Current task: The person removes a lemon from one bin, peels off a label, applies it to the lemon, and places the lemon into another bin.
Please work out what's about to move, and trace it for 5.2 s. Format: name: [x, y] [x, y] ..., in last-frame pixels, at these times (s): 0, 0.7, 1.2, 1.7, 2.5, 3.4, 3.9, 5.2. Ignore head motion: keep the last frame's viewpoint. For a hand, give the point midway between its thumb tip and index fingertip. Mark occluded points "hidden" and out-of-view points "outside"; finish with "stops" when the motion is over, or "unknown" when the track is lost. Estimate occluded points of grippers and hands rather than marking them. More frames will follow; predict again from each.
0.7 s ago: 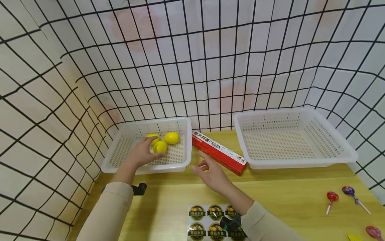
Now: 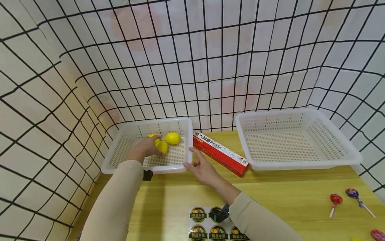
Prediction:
yellow lemon: [162, 147] [161, 149] [156, 142] [166, 162] [215, 186] [231, 179] stops
white sheet of stickers: [225, 226] [225, 226] [225, 226] [225, 226] [225, 226] [217, 230] stops
left hand: [166, 145] [166, 148] [162, 143] [174, 161] [222, 183] [232, 219] [230, 215] [234, 217]
right hand: [189, 155] [189, 155] [190, 156] [207, 173] [254, 206] [238, 215] [232, 217] [240, 213]

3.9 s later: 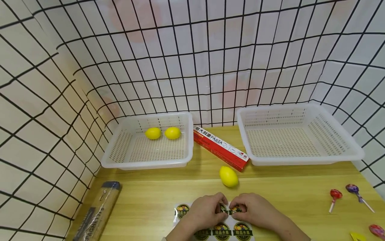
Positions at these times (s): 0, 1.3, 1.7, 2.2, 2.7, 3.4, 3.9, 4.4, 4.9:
round black fruit sticker: [238, 211] [238, 211] [238, 208] [237, 208] [238, 210] [232, 187] [232, 185] [230, 167] [232, 168]
left hand: [230, 210] [234, 212] [234, 212] [234, 212] [233, 212] [230, 196] [230, 191] [228, 174] [229, 176]
right hand: [232, 212] [240, 208] [238, 203] [236, 204] [236, 204] [239, 195] [240, 180] [238, 165] [239, 165]

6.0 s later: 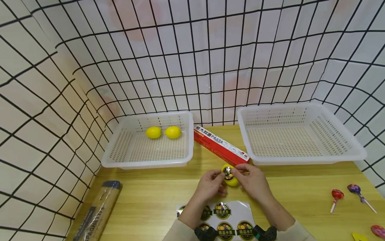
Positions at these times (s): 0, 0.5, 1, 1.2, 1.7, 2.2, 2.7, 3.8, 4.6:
round black fruit sticker: [229, 173] [226, 176] [232, 178] [233, 178] [225, 182] [229, 184] [232, 175] [230, 182] [228, 172]
left hand: [227, 172] [225, 170] [230, 171] [230, 171] [234, 178] [230, 177] [232, 171] [233, 174] [229, 170]
right hand: [235, 169] [229, 169] [233, 169] [236, 168] [233, 172] [237, 172] [239, 164] [233, 170] [257, 163]

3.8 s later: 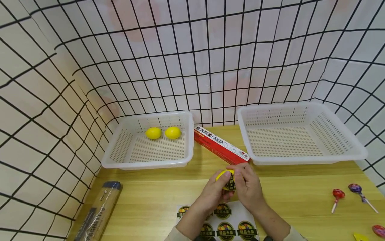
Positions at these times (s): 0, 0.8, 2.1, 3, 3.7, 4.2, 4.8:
yellow lemon: [226, 180] [228, 176] [257, 153] [282, 139] [274, 138] [269, 135] [269, 135]
round black fruit sticker: [230, 182] [228, 174] [252, 151] [277, 143] hidden hidden [266, 135]
left hand: [234, 174] [229, 170] [246, 148] [273, 140] [272, 140] [253, 158] [204, 170]
right hand: [233, 170] [257, 163] [298, 155] [297, 155] [298, 155] [296, 155] [233, 176]

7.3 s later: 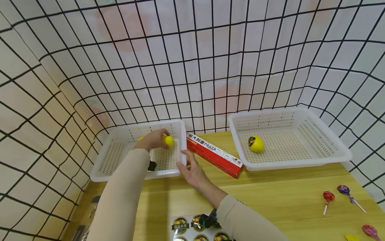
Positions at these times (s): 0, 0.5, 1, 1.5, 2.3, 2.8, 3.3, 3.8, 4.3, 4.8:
yellow lemon: [168, 141] [163, 137] [156, 154] [180, 193] [211, 189] [217, 188] stops
round black fruit sticker: [218, 220] [218, 220] [218, 220] [218, 220] [218, 220] [218, 220] [217, 221] [217, 218] [216, 202] [217, 194]
left hand: [173, 141] [170, 137] [164, 150] [188, 190] [216, 182] [208, 192] [208, 221] [212, 215] [212, 201] [213, 194]
right hand: [182, 156] [182, 156] [190, 156] [212, 193] [217, 217] [216, 216] [219, 214] [221, 211] [223, 198] [226, 193]

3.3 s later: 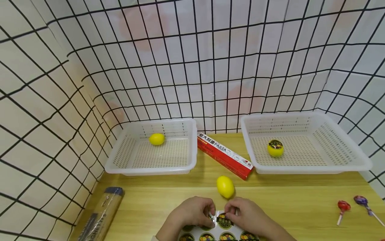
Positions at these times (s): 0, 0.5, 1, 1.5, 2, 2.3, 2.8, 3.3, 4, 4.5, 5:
round black fruit sticker: [225, 220] [226, 218] [225, 202] [227, 194] [227, 180] [227, 178] [227, 181] [227, 182] [226, 183] [234, 185] [232, 187]
left hand: [215, 220] [221, 214] [221, 200] [222, 194] [224, 181] [224, 179] [221, 181] [221, 182] [222, 182] [227, 180] [228, 180]
right hand: [227, 214] [229, 211] [232, 199] [235, 194] [235, 178] [236, 177] [235, 180] [235, 180] [233, 180] [227, 177] [232, 170]

